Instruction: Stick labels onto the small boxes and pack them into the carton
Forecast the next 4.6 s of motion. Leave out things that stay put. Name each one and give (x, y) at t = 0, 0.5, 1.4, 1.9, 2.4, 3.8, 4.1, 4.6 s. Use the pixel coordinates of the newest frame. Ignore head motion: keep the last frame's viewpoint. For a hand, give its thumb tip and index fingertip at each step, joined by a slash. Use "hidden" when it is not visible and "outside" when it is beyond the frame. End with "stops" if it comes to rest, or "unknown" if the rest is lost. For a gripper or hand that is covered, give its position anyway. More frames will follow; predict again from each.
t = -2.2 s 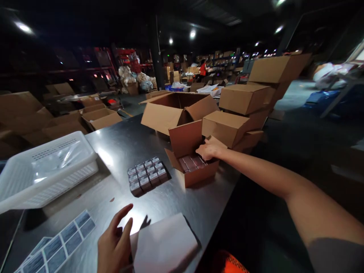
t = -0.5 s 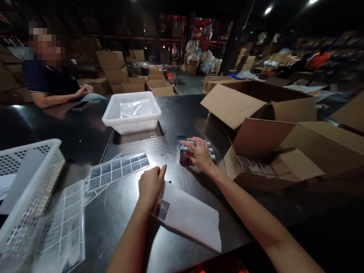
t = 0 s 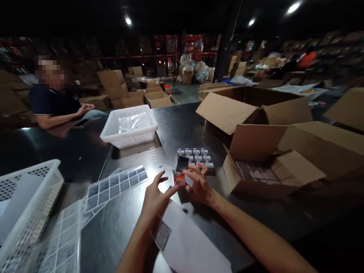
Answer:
nearly empty white label sheet: (188, 243) (203, 250) (207, 252) (209, 251) (195, 219) (208, 249) (211, 254) (211, 254)
small dark box: (179, 179) (175, 185) (180, 192) (180, 192) (160, 176) (177, 190) (179, 193) (179, 193)
dark printed label: (183, 163) (194, 180) (187, 189) (187, 189) (164, 173) hidden hidden hidden
dark printed label: (163, 235) hidden hidden hidden hidden (193, 188) stops
left hand: (175, 184)/(167, 174) (180, 192)/(174, 176) (183, 194)/(180, 180) (182, 194)/(181, 180) (168, 182)/(157, 171) (184, 195)/(174, 179) stops
right hand: (186, 180)/(180, 173) (200, 176)/(198, 172) (190, 185)/(194, 173) (190, 185)/(195, 175) (185, 192)/(190, 175) (198, 183)/(197, 167) (197, 185)/(198, 168) (196, 186)/(199, 169)

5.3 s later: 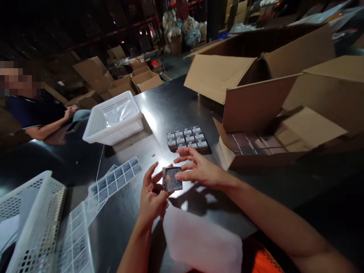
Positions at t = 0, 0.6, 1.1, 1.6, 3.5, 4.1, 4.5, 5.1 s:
nearly empty white label sheet: (202, 243) (203, 222) (204, 232) (197, 212) (176, 220) (177, 240) (178, 244) (178, 247)
small dark box: (172, 179) (167, 167) (248, 142) (238, 147) hidden hidden hidden hidden
small dark box: (172, 145) (172, 145) (172, 145) (172, 145) (169, 146) (153, 179) (165, 184) (165, 186)
dark printed label: (172, 179) (167, 167) hidden hidden hidden hidden hidden hidden
dark printed label: hidden hidden hidden hidden (158, 129) (149, 177) (161, 185) (162, 187)
left hand: (172, 185)/(160, 164) (163, 187)/(158, 176) (163, 181)/(152, 168) (153, 172)/(144, 162) (144, 183)/(146, 194) (159, 185)/(152, 172) (164, 190)/(156, 178) (163, 192)/(157, 179)
right hand: (175, 180)/(178, 153) (175, 172)/(173, 152) (252, 145)/(243, 130) (240, 147)/(230, 140) (171, 145)/(160, 133) (159, 193)/(151, 181) (163, 181)/(165, 164) (163, 186)/(169, 169)

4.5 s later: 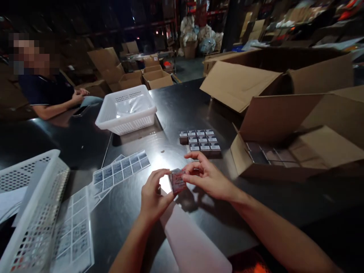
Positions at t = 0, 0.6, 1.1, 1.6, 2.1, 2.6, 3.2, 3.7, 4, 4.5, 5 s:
nearly empty white label sheet: (191, 243) (191, 245) (193, 244) (202, 197) (208, 195) (204, 194) (177, 212) (206, 237) stops
small dark box: (177, 181) (178, 183) (173, 180) (141, 168) (155, 170) (156, 171) (158, 166) (176, 181) (177, 183) stops
dark printed label: (179, 181) (179, 183) (173, 180) (141, 165) (153, 168) (155, 170) (154, 167) hidden hidden hidden hidden
dark printed label: hidden hidden hidden hidden hidden hidden (168, 206) (181, 181) (182, 183) stops
left hand: (177, 186)/(170, 173) (175, 189)/(172, 175) (176, 186)/(168, 172) (150, 167)/(133, 165) (159, 172)/(147, 168) (164, 173)/(151, 169) (162, 173)/(151, 163) (180, 188)/(167, 173) (179, 189)/(167, 174) (179, 189)/(167, 173) (179, 192)/(170, 173)
right hand: (182, 177)/(183, 161) (182, 182)/(186, 166) (182, 171)/(190, 155) (161, 211)/(160, 189) (162, 203)/(162, 198) (163, 199)/(163, 204) (176, 201)/(178, 202) (185, 180)/(189, 158) (185, 182)/(188, 160) (185, 182)/(189, 161) (183, 186)/(188, 160)

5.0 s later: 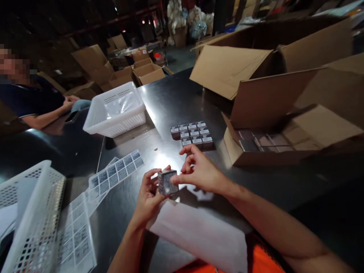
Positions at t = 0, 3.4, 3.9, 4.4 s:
full sheet of dark labels: (117, 172) (113, 166) (155, 189) (144, 187)
right hand: (171, 185)/(177, 157) (130, 155)/(131, 147) (171, 172)/(170, 167) (177, 172)/(173, 168)

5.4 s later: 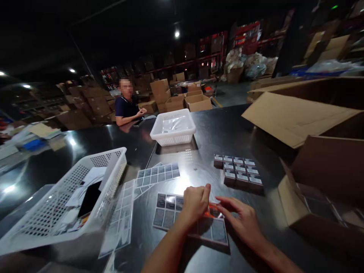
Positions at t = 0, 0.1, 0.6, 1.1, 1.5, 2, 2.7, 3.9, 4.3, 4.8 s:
full sheet of dark labels: (191, 221) (192, 222) (182, 221) (177, 215) (182, 221) (195, 215) (197, 217) (176, 218) (178, 215) (184, 217)
small dark box: (230, 178) (230, 178) (230, 178) (229, 182) (225, 187) (225, 203) (228, 211) (198, 180) (198, 180) (198, 177)
dark printed label: (215, 211) (219, 215) (212, 213) (226, 161) (226, 182) (239, 203) (235, 210) (198, 179) (198, 179) hidden
left hand: (207, 184)/(206, 198) (207, 184)/(207, 201) (204, 184)/(202, 203) (202, 184)/(199, 195) (217, 197)/(205, 179) (222, 210)/(220, 192) (222, 215)/(223, 197) (202, 185)/(191, 175) (201, 186)/(193, 175) (202, 181)/(198, 170)
right hand: (218, 206)/(215, 201) (218, 206)/(215, 202) (215, 218)/(211, 214) (233, 182)/(225, 166) (226, 197)/(226, 188) (246, 198)/(248, 192) (238, 204)/(245, 190) (221, 224)/(210, 216) (223, 224)/(212, 215) (221, 236)/(212, 231)

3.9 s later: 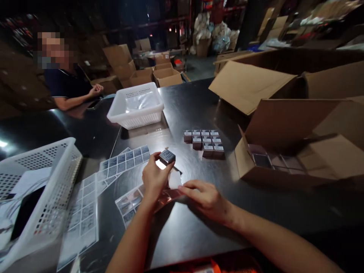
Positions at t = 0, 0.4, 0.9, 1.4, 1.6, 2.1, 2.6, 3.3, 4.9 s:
full sheet of dark labels: (145, 201) (146, 197) (151, 198) (156, 199) (163, 201) (171, 204) (171, 202) (172, 200) (158, 198)
small dark box: (167, 157) (168, 156) (167, 154) (169, 154) (183, 162) (196, 171) (199, 174) (199, 174) (266, 148)
dark printed label: hidden hidden hidden (207, 197) (214, 164) (209, 170) (202, 175) (201, 174) hidden
left hand: (171, 161)/(161, 153) (171, 161)/(161, 153) (170, 157)/(166, 146) (169, 159)/(165, 147) (185, 170)/(176, 156) (191, 177)/(187, 161) (192, 179)/(192, 164) (193, 179)/(193, 165) (180, 170)/(180, 162)
right hand: (188, 193)/(178, 189) (190, 192)/(181, 188) (188, 204)/(180, 202) (215, 200)/(216, 202) (223, 161)/(223, 152) (213, 163)/(214, 150) (205, 170)/(210, 156) (204, 169)/(213, 155) (264, 142)/(258, 145)

